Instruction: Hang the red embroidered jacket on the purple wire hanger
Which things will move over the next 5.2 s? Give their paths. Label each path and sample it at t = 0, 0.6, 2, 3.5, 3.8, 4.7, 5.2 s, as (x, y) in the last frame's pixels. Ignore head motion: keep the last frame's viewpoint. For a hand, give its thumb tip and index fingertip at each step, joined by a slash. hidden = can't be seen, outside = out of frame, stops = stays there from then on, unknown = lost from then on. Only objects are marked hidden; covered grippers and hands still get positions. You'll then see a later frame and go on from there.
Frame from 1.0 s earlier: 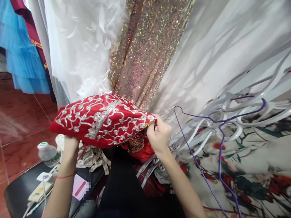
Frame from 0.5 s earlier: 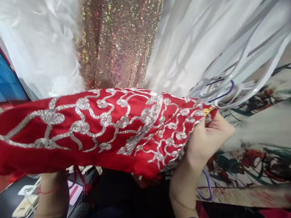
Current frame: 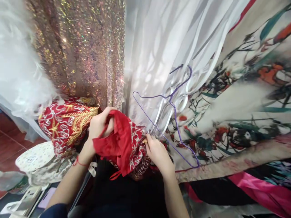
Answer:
red garment with silver embroidery: (124, 144) (144, 147) (149, 150) (161, 158) (163, 163) (163, 155) (164, 157)
purple wire hanger: (169, 100) (169, 100) (169, 100) (169, 100) (169, 100) (172, 97) (176, 96)
right hand: (150, 139)/(144, 134) (142, 161)/(146, 157) (189, 172)/(186, 175) (220, 193)/(214, 194) (224, 183)/(220, 187) (217, 170)/(209, 169) (209, 178)/(202, 178)

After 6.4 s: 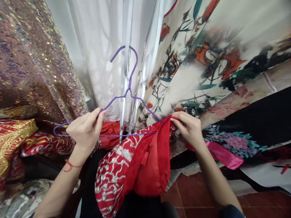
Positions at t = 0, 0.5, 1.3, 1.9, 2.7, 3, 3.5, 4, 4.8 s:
red garment with silver embroidery: (139, 163) (139, 152) (135, 157) (139, 157) (132, 155) (128, 150) (125, 146) (125, 144) (123, 143)
purple wire hanger: (129, 93) (130, 94) (129, 94) (133, 93) (134, 91) (134, 90) (135, 90) (136, 92) (136, 92)
left hand: (103, 115)/(102, 110) (102, 112)/(102, 111) (101, 111)/(99, 112) (120, 165)/(116, 149) (111, 143)/(113, 137) (105, 135)/(104, 132) (91, 126)/(88, 129) (85, 103)/(80, 112) (94, 121)/(92, 122)
right hand: (174, 119)/(173, 123) (164, 95)/(165, 102) (148, 126)/(163, 128) (148, 121)/(152, 122) (146, 121)/(151, 123) (146, 119)/(151, 120) (149, 120)/(154, 121) (151, 119)/(156, 122) (148, 120)/(153, 121)

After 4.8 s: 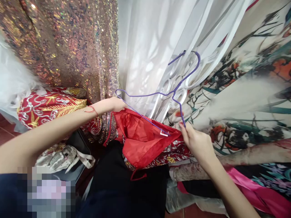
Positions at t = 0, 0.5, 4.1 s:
red garment with silver embroidery: (145, 140) (143, 131) (143, 129)
purple wire hanger: (173, 94) (173, 96) (166, 92)
left hand: (123, 111)/(122, 112) (129, 101)/(125, 104) (120, 86)/(120, 87)
right hand: (180, 126)/(184, 129) (177, 123)/(180, 130) (170, 129)/(173, 136)

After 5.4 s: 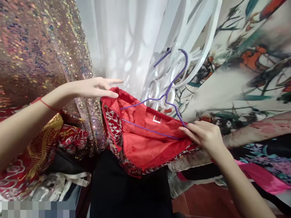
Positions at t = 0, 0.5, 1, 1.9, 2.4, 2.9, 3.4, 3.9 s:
red garment with silver embroidery: (145, 136) (147, 135) (147, 136) (141, 137) (140, 136) (148, 134) (153, 139) (156, 140)
left hand: (118, 97)/(104, 100) (116, 107)/(108, 112) (117, 103)/(111, 108) (117, 106)/(118, 100) (122, 108)/(118, 108) (122, 103)/(118, 103) (124, 107)/(122, 109) (124, 113)/(122, 112)
right hand: (181, 127)/(191, 134) (176, 148)/(177, 135) (153, 130)/(148, 130) (120, 101)/(120, 102) (118, 73)/(115, 75) (104, 118)/(101, 118) (117, 133)/(116, 136) (118, 141)/(117, 143)

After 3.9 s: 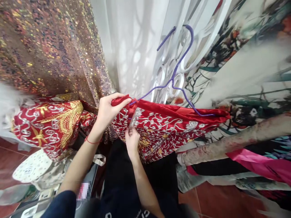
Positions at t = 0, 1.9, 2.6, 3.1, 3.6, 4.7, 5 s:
red garment with silver embroidery: (161, 128) hidden (159, 123) (153, 121) (160, 125) (165, 124) (164, 124)
right hand: (127, 128)/(126, 131) (144, 130)/(142, 127) (217, 112)/(213, 115) (214, 97)/(208, 106) (164, 112)/(167, 110) (134, 122)/(129, 120) (135, 121)/(131, 118)

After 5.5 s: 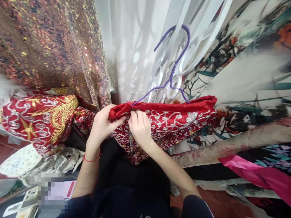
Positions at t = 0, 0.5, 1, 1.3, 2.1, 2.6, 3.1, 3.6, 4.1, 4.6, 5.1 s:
red garment with silver embroidery: (158, 126) (158, 125) (159, 125) (161, 126) (152, 119) (159, 123) stops
left hand: (125, 117)/(121, 111) (123, 116)/(121, 111) (125, 116)/(119, 110) (125, 115)/(121, 108) (115, 107)/(116, 105) (119, 126)/(126, 129) (123, 132)/(126, 126) (127, 133)/(128, 132) (120, 136)/(126, 133) (125, 135)/(128, 131) (120, 121)/(125, 120)
right hand: (132, 117)/(129, 113) (134, 116)/(132, 118) (129, 113)/(129, 116) (128, 109)/(127, 115) (140, 108)/(137, 105) (142, 135)/(133, 133) (128, 130)/(126, 130) (129, 131)/(126, 130) (125, 136)/(124, 138) (127, 142)/(119, 137) (134, 139)/(130, 138)

